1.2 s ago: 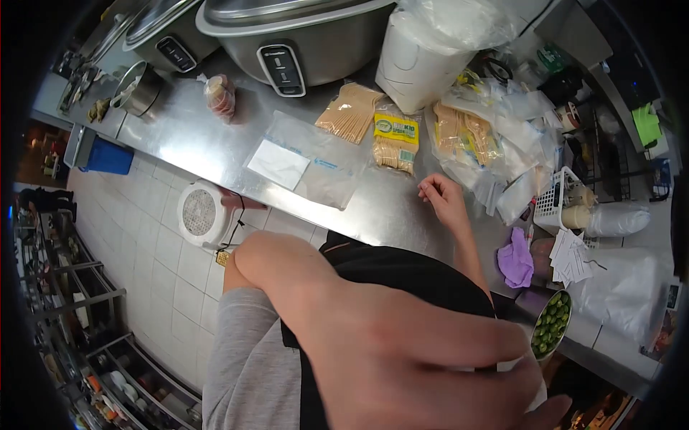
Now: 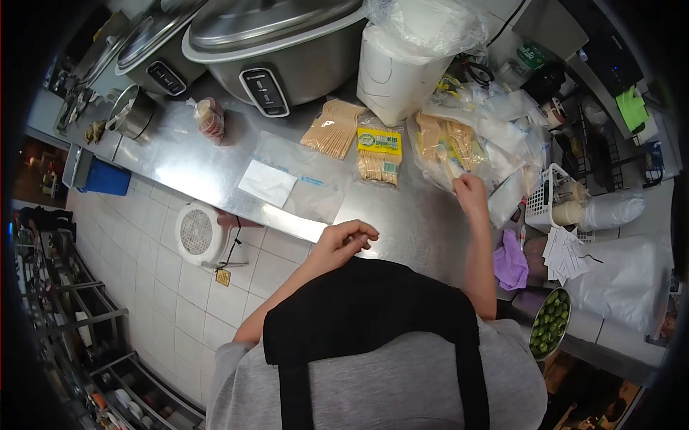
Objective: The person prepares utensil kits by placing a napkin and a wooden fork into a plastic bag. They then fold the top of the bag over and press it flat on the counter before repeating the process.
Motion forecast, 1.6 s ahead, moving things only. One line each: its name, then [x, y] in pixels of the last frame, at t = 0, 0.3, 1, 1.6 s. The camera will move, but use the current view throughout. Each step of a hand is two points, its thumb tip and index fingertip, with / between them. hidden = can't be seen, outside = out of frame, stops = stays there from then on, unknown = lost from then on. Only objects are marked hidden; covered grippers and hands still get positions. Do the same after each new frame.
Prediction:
wooden fork: [458, 169] [373, 212] [335, 224] [344, 220]
left hand: [365, 239]/[373, 235] [361, 202]/[369, 188] [318, 192]/[345, 192] [328, 188]/[342, 181]
right hand: [456, 180]/[455, 187] [395, 231]/[397, 237] [466, 156]/[469, 157] [479, 164]/[482, 173]

